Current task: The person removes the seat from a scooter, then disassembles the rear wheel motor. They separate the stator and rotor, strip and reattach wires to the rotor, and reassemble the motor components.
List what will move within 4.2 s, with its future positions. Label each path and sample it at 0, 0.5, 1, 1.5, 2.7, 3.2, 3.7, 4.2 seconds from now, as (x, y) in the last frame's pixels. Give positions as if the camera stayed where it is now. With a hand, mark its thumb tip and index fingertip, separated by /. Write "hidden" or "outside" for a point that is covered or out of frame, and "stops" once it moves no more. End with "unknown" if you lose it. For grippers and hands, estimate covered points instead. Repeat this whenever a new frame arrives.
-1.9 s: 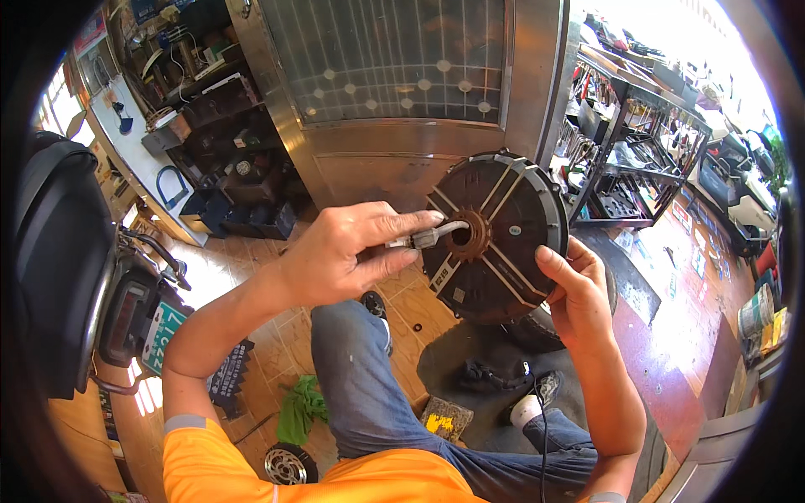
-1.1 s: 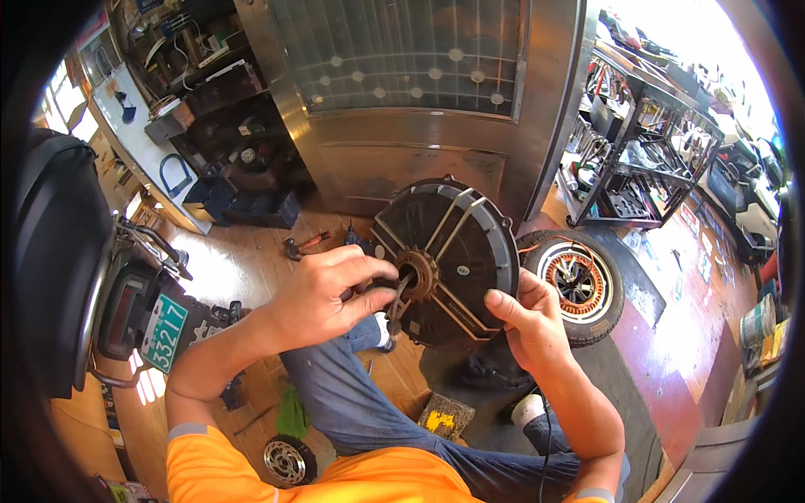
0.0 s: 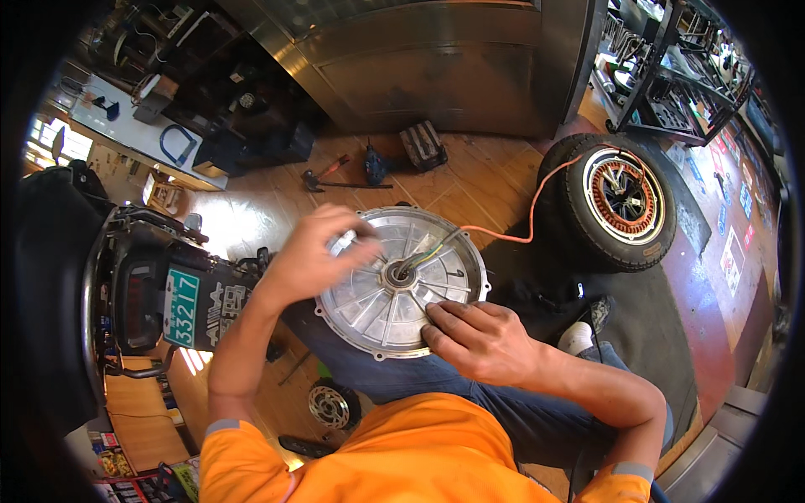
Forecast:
round motor cover, black outside and silver inside: (400, 280) (435, 285) (474, 292) (542, 270) (566, 252) (558, 260) (559, 265) (559, 256)
orange motor cable with white connector: (503, 236) (526, 225) (530, 237) (564, 169) (557, 266) (545, 267) (542, 267) (564, 161)
left hand: (363, 243)/(363, 233) (467, 242)/(453, 231) (499, 265)/(497, 252) (530, 258)/(549, 266) (538, 300)/(546, 282) (536, 281)/(533, 277) (521, 297)/(547, 269) (530, 310)/(509, 211)
right hand: (448, 345)/(436, 327) (470, 345)/(465, 327) (517, 325)/(513, 316) (609, 292)/(591, 273) (626, 289)/(610, 270) (614, 296)/(601, 277) (612, 297)/(599, 280) (612, 291)/(601, 270)

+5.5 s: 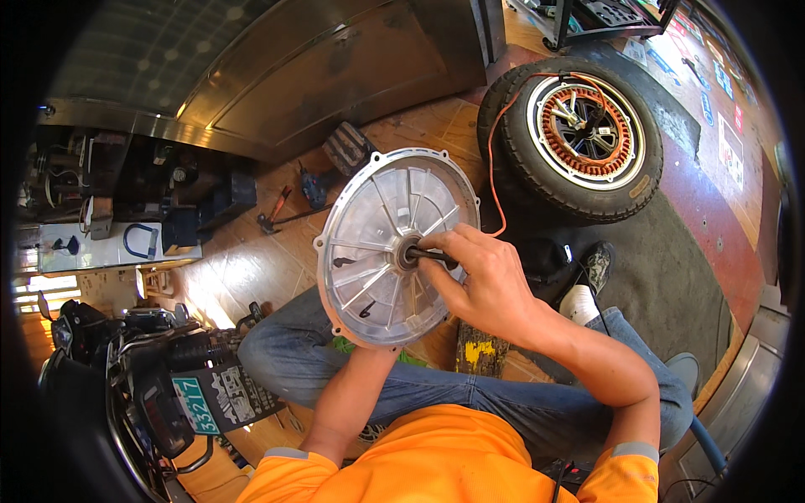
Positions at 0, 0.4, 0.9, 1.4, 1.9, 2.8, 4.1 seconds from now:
round motor cover, black outside and silver inside: (398, 246) (399, 242) (395, 235) (389, 232) (387, 225) (541, 235) (699, 167)
orange motor cable with white connector: (496, 201) (499, 196) (502, 191) (499, 189) (498, 188) (592, 84) (592, 84)
left hand: (382, 256)/(406, 239) (383, 251)/(407, 232) (389, 249)/(410, 231) (391, 244)/(414, 227) (361, 234)/(397, 216) (501, 242)/(479, 157) (264, 225)/(256, 213)
right hand: (431, 265)/(434, 252) (428, 259)/(436, 254) (432, 256)/(437, 242) (446, 255)/(448, 246) (436, 251)/(445, 244) (670, 213)/(654, 189) (722, 157)/(717, 162)

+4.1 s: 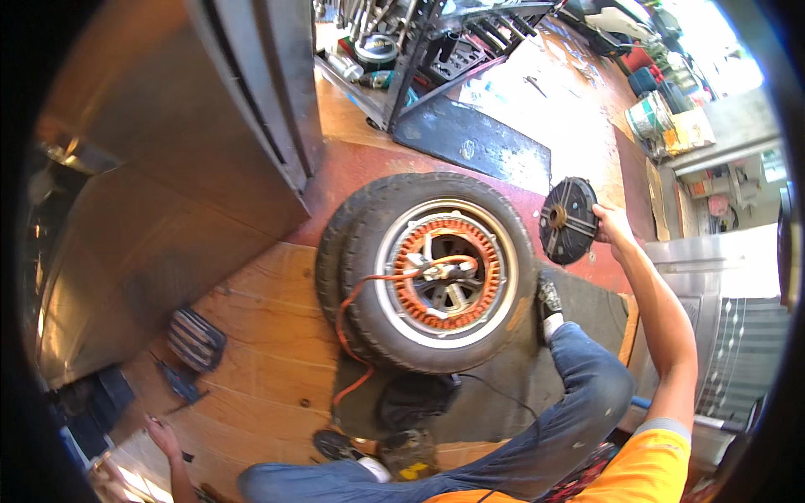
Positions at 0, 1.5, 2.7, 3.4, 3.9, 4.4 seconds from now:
round motor cover, black outside and silver inside: (567, 221) (529, 213) stops
claw hammer with orange handle: hidden (500, 200) (541, 218) (560, 156) (525, 142) (532, 167)
dark rectangular rubber mat: (475, 142) (475, 142) (500, 204) stops
left hand: (159, 421)/(144, 411) (523, 229)/(516, 205) (558, 234)/(557, 211) (582, 210)/(588, 204) (454, 285)/(439, 269) (434, 432)/(411, 415)
right hand: (595, 205)/(588, 209) (514, 140)/(520, 146) (561, 208)/(567, 216) (541, 163)/(530, 177) (516, 150)/(511, 143) (520, 154)/(521, 151)

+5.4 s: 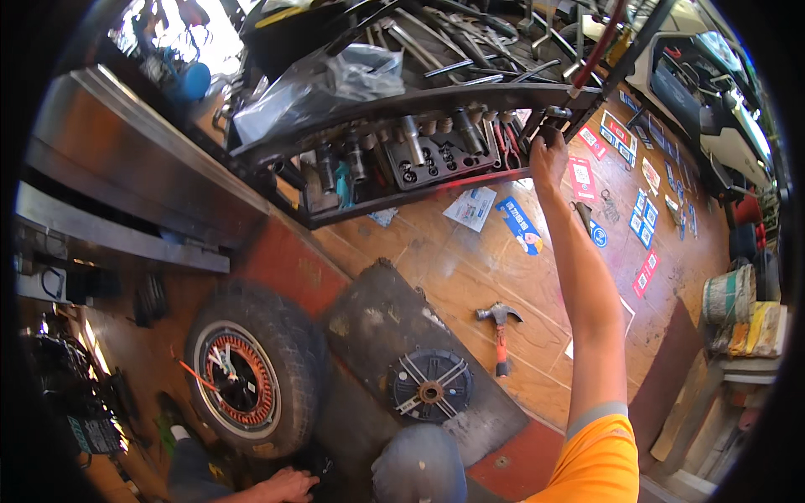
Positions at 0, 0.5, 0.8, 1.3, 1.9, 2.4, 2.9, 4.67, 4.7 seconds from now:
steel punch rod: hidden hidden hidden hidden (571, 138) (527, 276) (497, 416) (447, 390) (444, 390)
left hand: (313, 494)/(315, 481) (214, 475)/(191, 429) (110, 254)/(79, 164) (155, 124)/(141, 74) (125, 149)/(109, 108) (59, 266)/(43, 242) (92, 298)/(79, 274) (427, 393)/(434, 364) (428, 394)/(435, 365)
right hand: (541, 134)/(543, 126) (557, 142)/(564, 143) (556, 137)/(561, 136) (566, 135)/(570, 128) (564, 129)/(567, 127) (521, 277)/(524, 281) (490, 420)/(495, 420) (437, 390)/(442, 383) (436, 391)/(441, 383)

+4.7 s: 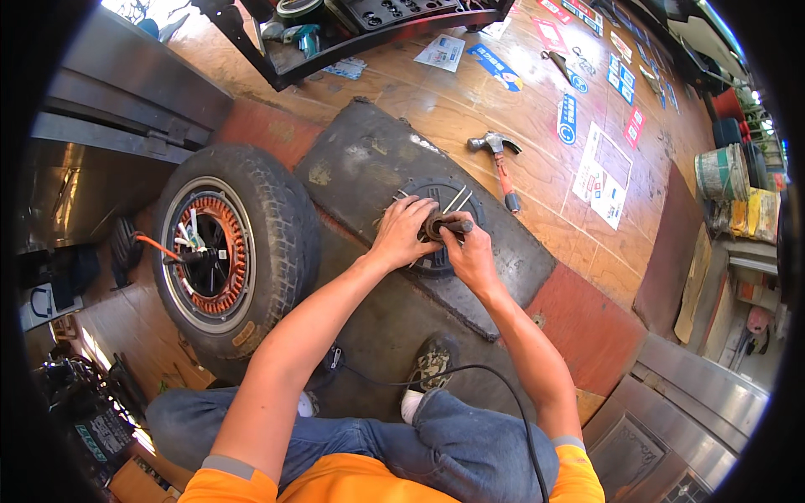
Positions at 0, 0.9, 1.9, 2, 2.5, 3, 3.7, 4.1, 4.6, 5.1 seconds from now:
round motor cover, black outside and silver inside: (435, 226) (435, 226) (435, 226) (435, 226) (435, 226) (435, 226) (435, 226) (435, 226) (433, 234) (367, 153)
claw hammer with orange handle: (501, 165) (507, 146) (679, 255) hidden (568, 264) (482, 277) (532, 322) (538, 317) stops
steel punch rod: (453, 226) (444, 228) (452, 225) (452, 223) (447, 224) (446, 230) (441, 258) (472, 327) (448, 328) (448, 328)
left hand: (434, 244)/(435, 204) (447, 239)/(448, 228) (456, 231)/(451, 222) (456, 230)/(452, 222) (457, 232)/(451, 226) (450, 234)/(451, 219) (456, 254)/(451, 244) (455, 333)/(454, 317) (437, 248)/(438, 212) (378, 156)/(355, 126)
right hand: (444, 229)/(448, 219) (508, 171)/(509, 174) (626, 308)/(626, 293) (671, 328)/(665, 300) (555, 297)/(555, 297) (493, 300)/(502, 302) (531, 337)/(542, 336) (501, 295)/(500, 292) (493, 250)/(495, 246) (440, 249)/(455, 228)

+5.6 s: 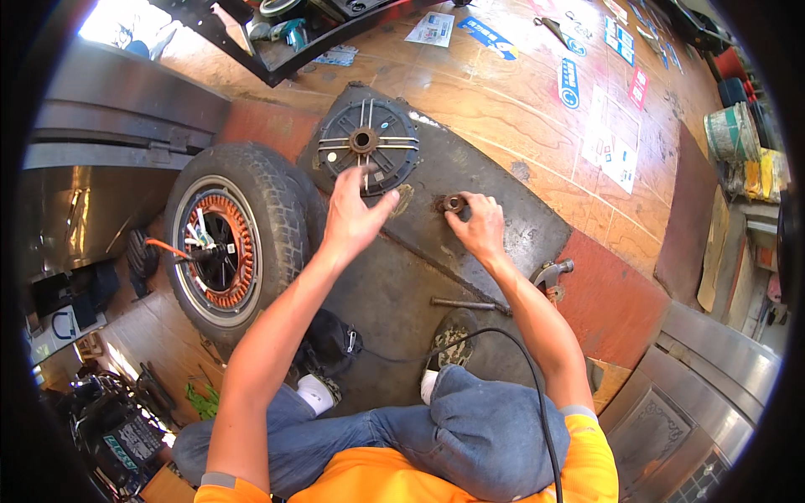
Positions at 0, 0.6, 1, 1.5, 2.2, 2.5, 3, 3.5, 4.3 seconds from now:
small rusty ball bearing: (454, 204) (478, 207) (445, 218) (458, 219) (472, 224) (471, 231) (472, 235) (473, 236) (490, 219)
left hand: (393, 195)/(370, 169) (398, 267)/(388, 244) (414, 233)/(424, 222) (456, 243)/(454, 202) (472, 244)/(476, 186) (462, 251)/(479, 192) (469, 254)/(483, 208) (468, 257)/(491, 204) (468, 258)/(486, 215)
right hand: (452, 213)/(463, 195) (475, 219)/(483, 200) (440, 239)/(454, 203) (469, 227)/(471, 190) (476, 220)/(486, 195) (474, 229)/(482, 196) (475, 233)/(485, 199) (477, 233)/(485, 203) (483, 233)/(492, 205)

